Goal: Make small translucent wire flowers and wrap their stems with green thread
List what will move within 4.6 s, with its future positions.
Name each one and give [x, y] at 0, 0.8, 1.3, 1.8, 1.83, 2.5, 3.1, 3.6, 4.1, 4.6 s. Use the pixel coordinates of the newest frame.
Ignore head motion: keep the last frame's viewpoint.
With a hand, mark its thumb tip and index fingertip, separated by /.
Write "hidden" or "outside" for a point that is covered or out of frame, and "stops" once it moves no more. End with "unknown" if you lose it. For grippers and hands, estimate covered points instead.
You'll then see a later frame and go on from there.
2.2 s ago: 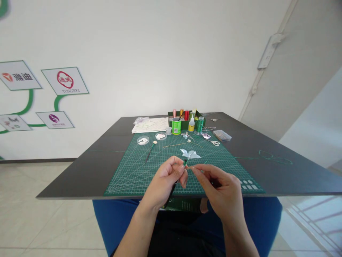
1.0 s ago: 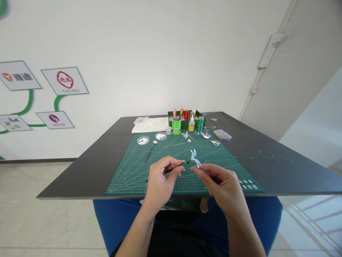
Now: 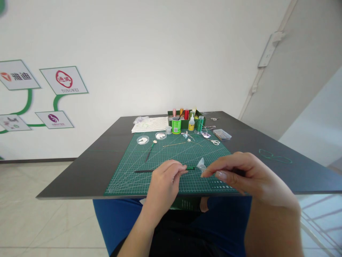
translucent blue flower on dark stem: [179, 169] [181, 172] [173, 165] [172, 162] [172, 162] [173, 165] [180, 170] [178, 169] [173, 163] [175, 164]
long green thread: [262, 153] [253, 157] [246, 158] [239, 160] [239, 160] [247, 165] [280, 160] [255, 160] [252, 162] [251, 163]
left hand: [185, 170]/[189, 172] [188, 172]/[191, 174] [177, 165]/[179, 168] [174, 162]/[179, 163] [174, 162]/[178, 163] [178, 164]/[182, 166] [184, 170]/[188, 172] [182, 169]/[187, 171] [175, 162]/[179, 165] [177, 163]/[181, 167]
right hand: [211, 174]/[203, 179] [192, 151]/[182, 150] [194, 179]/[187, 183] [204, 201]/[196, 207] [205, 204]/[196, 208] [216, 212]/[201, 218] [198, 143]/[183, 143] [186, 149]/[177, 150] [191, 177]/[181, 177] [204, 206]/[191, 199]

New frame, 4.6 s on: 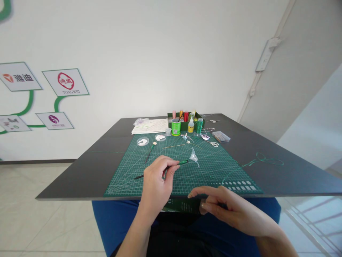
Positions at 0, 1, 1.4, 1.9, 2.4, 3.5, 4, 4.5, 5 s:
translucent blue flower on dark stem: [174, 165] [180, 171] [181, 172] [183, 172] [181, 170] [175, 159] [169, 155] [156, 149] [162, 151]
long green thread: [248, 164] [256, 165] [244, 172] [233, 178] [256, 168] [255, 170] [254, 171] [254, 170] [231, 173]
left hand: [176, 164]/[180, 168] [184, 171]/[187, 173] [186, 173]/[189, 174] [187, 174]/[191, 175] [185, 171]/[189, 172] [178, 160]/[180, 157] [171, 158]/[170, 155] [157, 153]/[155, 149] [164, 155]/[162, 152]
right hand: [203, 207]/[191, 200] [236, 218]/[206, 208] [207, 154]/[187, 157] [192, 141]/[178, 140] [188, 151]/[177, 150] [194, 178]/[184, 179] [207, 168]/[202, 165] [213, 157]/[207, 154] [225, 149]/[252, 134]

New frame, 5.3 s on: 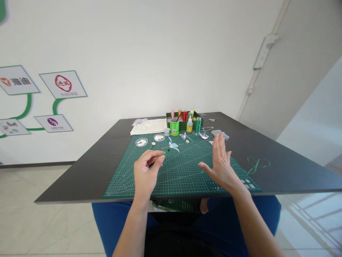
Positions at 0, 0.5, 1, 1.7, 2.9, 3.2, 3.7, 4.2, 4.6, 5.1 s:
translucent blue flower on dark stem: [163, 153] [165, 156] [162, 157] [150, 153] [138, 152] [133, 154] [126, 157] [122, 160] [120, 160] [118, 160]
long green thread: [252, 170] [251, 169] [251, 169] [251, 169] [202, 171] [235, 174] [233, 172] [229, 175] [226, 175] [219, 171]
thin golden stick: [179, 145] [179, 145] [179, 145] [179, 145] [167, 112] hidden hidden hidden hidden hidden
white bud on dark stem: [151, 148] [151, 148] [151, 148] [151, 148] [151, 148] [151, 148] [151, 148] [152, 154] [148, 139] [150, 139]
left hand: [165, 157]/[164, 155] [166, 158]/[168, 157] [164, 156]/[167, 157] [153, 153]/[156, 154] [142, 151]/[145, 150] [135, 153]/[138, 153] [129, 157]/[133, 157] [125, 158]/[128, 158] [122, 158]/[126, 158] [120, 159]/[124, 159]
right hand: [198, 159]/[217, 135] [199, 156]/[210, 168] [217, 184]/[222, 173] [178, 148]/[175, 145] [173, 116]/[172, 116] [176, 118]/[177, 118] [157, 141]/[160, 144] [149, 147]/[152, 145] [148, 135]/[149, 136] [150, 133]/[151, 134]

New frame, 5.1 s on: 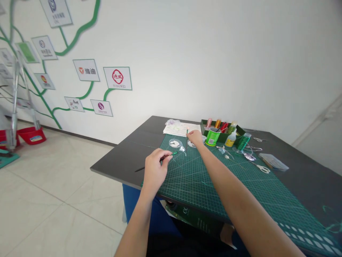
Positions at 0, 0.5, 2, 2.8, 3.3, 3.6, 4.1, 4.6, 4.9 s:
translucent blue flower on dark stem: [167, 156] [162, 158] [183, 162] [228, 174] [230, 178] [229, 180] [227, 184] [234, 191] [236, 190]
long green thread: [332, 218] hidden outside outside outside outside outside [334, 232] outside
left hand: [169, 156]/[173, 156] [165, 156]/[169, 158] [187, 161]/[191, 164] [232, 174]/[236, 176] [236, 180]/[239, 180] [234, 181]/[237, 182] [232, 185]/[236, 188] [241, 192]/[245, 196] [244, 192]/[248, 195]
right hand: [187, 135]/[187, 137] [184, 134]/[185, 136] [194, 149]/[193, 144] [240, 192]/[220, 171] [255, 198]/[234, 191] [257, 202]/[233, 193] [280, 209]/[252, 206] [284, 176]/[255, 166] [253, 162]/[232, 156]

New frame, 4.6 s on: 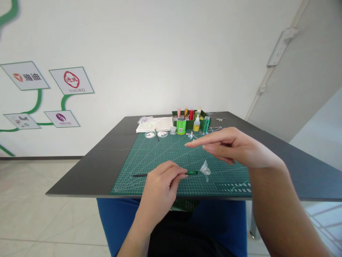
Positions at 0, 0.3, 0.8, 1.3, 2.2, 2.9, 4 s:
translucent blue flower on dark stem: [181, 173] [181, 172] [174, 165] [171, 161] [179, 169] [181, 173] [174, 159]
long green thread: [230, 185] [272, 167] [267, 172] [266, 173] [280, 167] [240, 183] [266, 174]
left hand: [185, 173]/[189, 175] [186, 172]/[190, 173] [178, 166]/[182, 168] [174, 161]/[179, 162] [182, 169]/[187, 171] [185, 173]/[191, 173] [176, 159]/[180, 156]
right hand: [202, 150]/[188, 147] [190, 143]/[178, 142] [185, 162]/[176, 163] [193, 182]/[184, 183] [220, 187]/[199, 189] [194, 147]/[179, 146] [194, 171]/[182, 169]

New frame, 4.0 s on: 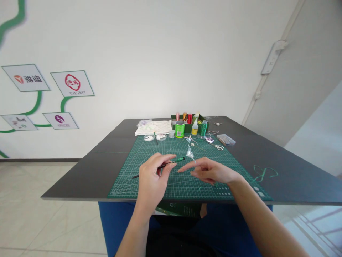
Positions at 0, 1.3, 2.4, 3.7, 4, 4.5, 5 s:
translucent blue flower on dark stem: [172, 162] [174, 159] [181, 168] [181, 166] [174, 161] [176, 163] [180, 169]
long green thread: [259, 177] [259, 178] hidden [259, 176] [258, 176] [264, 175] [226, 182]
left hand: [174, 162]/[177, 159] [176, 159]/[182, 158] [185, 168]/[188, 170] [185, 165]/[188, 168] [177, 161]/[181, 162] [179, 163]/[183, 165] [185, 168]/[189, 171]
right hand: [191, 174]/[179, 172] [187, 175]/[177, 164] [212, 157]/[194, 159] [184, 156]/[178, 156] [188, 172]/[181, 172] [226, 211]/[207, 209] [189, 147]/[178, 147]

